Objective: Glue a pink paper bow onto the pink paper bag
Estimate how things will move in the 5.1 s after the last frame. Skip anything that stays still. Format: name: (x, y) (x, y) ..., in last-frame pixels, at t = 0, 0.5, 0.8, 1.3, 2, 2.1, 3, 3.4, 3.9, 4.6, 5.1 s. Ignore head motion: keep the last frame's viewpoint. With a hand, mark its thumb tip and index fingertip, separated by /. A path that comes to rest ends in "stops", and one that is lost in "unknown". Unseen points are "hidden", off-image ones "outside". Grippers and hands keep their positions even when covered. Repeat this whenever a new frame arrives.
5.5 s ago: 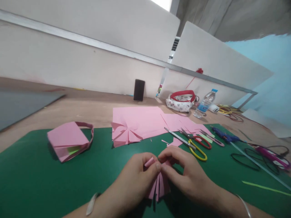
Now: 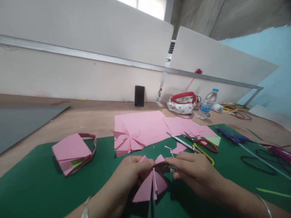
pink paper bow: (153, 176) (155, 175) (153, 172) (154, 174) (158, 183) (160, 185) (163, 181) stops
small pink-handled snips: (168, 168) (176, 150) (197, 131) (199, 138) stops
left hand: (159, 160)/(147, 173) (159, 159)/(151, 173) (159, 157)/(151, 172) (160, 161)/(152, 175) (165, 171)/(159, 188) (166, 172)/(159, 187) (170, 179)/(158, 187) (170, 180)/(157, 189) (169, 172)/(160, 187) (170, 174)/(163, 184) (170, 176)/(160, 188)
right hand: (175, 173)/(165, 163) (184, 153)/(175, 140) (193, 133)/(194, 131) (165, 184)/(158, 186) (168, 170)/(166, 177) (168, 169)/(167, 177) (171, 166)/(169, 174) (170, 166)/(169, 173) (168, 167)/(167, 171) (168, 175)/(161, 168) (168, 175)/(162, 170)

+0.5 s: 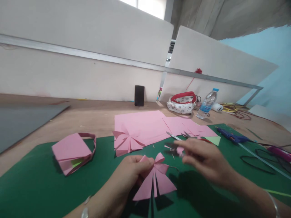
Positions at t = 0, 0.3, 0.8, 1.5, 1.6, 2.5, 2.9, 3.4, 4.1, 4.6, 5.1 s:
pink paper bow: (154, 174) (153, 172) (154, 173) (158, 182) (160, 184) (163, 180) stops
small pink-handled snips: (176, 150) (196, 131) (199, 137) stops
left hand: (158, 158)/(150, 172) (158, 156)/(151, 171) (160, 161)/(151, 175) (165, 171)/(159, 187) (166, 171)/(158, 186) (169, 179)/(157, 186) (170, 179)/(157, 189) (169, 171)/(159, 186) (170, 173)/(163, 184) (170, 175)/(160, 187) (167, 175)/(157, 188)
right hand: (184, 152)/(175, 140) (193, 133)/(194, 131) (165, 184)/(158, 185) (168, 169)/(165, 177) (168, 168)/(166, 176) (170, 165)/(168, 173) (170, 165)/(168, 173) (167, 166)/(167, 170) (168, 174)/(161, 167) (167, 174)/(161, 169) (166, 171)/(166, 176)

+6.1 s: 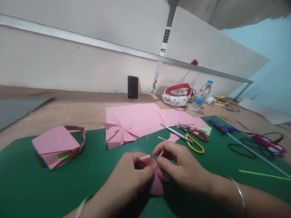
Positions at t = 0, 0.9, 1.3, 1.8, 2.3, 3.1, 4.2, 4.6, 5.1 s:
pink paper bow: (156, 171) (161, 178) (165, 182) (155, 177) (155, 165) (158, 168) (156, 170) stops
left hand: (158, 168)/(155, 178) (162, 174)/(159, 183) unknown
right hand: (158, 160)/(154, 160) (164, 172)/(162, 167) (167, 177)/(166, 171) (161, 162)/(156, 156) (162, 165)/(161, 165) (162, 164)/(157, 156) (159, 165)/(157, 155) (160, 165)/(158, 155) (162, 166)/(157, 159)

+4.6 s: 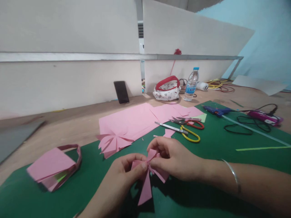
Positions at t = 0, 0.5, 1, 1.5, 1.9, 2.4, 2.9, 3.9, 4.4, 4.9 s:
pink paper bow: (149, 170) (148, 171) (149, 172) (147, 172) (145, 178) (142, 177) (141, 176) (146, 178) (147, 175) (148, 166)
left hand: (151, 161)/(149, 166) (152, 162)/(149, 171) (154, 162)/(151, 167) (152, 160)/(149, 169) (152, 160)/(142, 175) (149, 163)/(140, 173) (146, 162)/(143, 172) (147, 169)/(142, 180) (145, 169)/(140, 181) (146, 161)/(149, 167)
right hand: (153, 164)/(150, 156) (154, 165)/(148, 159) (155, 165)/(148, 155) (152, 168)/(145, 154) (156, 167)/(141, 156) (151, 168)/(149, 172) (151, 167)/(147, 173) (152, 167)/(148, 176) (152, 163)/(151, 170) (150, 167)/(146, 156)

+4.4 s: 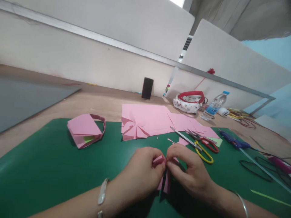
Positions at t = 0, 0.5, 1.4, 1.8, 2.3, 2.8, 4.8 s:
pink paper bow: (165, 171) (165, 163) (163, 169) (164, 170) (166, 165) (166, 166) (173, 157)
left hand: (163, 165)/(158, 173) (166, 158)/(165, 165) (163, 163)/(162, 173) (165, 163)/(157, 172) (163, 166)/(159, 175) (167, 167)/(164, 176) (180, 165)/(170, 174)
right hand: (171, 162)/(170, 168) (167, 165)/(164, 154) (171, 165)/(171, 167) (172, 165)/(174, 168) (171, 171)/(172, 169) (172, 171)/(175, 173) (184, 175)/(179, 180)

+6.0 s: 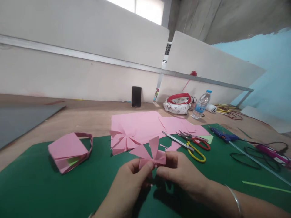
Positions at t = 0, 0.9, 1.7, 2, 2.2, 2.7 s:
pink paper bow: (151, 157) (169, 179) (166, 180) (164, 181) (162, 169) (161, 167)
left hand: (157, 160)/(152, 172) (167, 171)/(157, 152) (172, 166)/(162, 165) (162, 160)/(156, 155) (161, 158)/(147, 149) (173, 175)/(167, 176)
right hand: (156, 175)/(158, 170) (176, 190)/(178, 183) (171, 180)/(168, 174) (170, 182)/(162, 162) (170, 173)/(168, 158) (170, 173)/(163, 155)

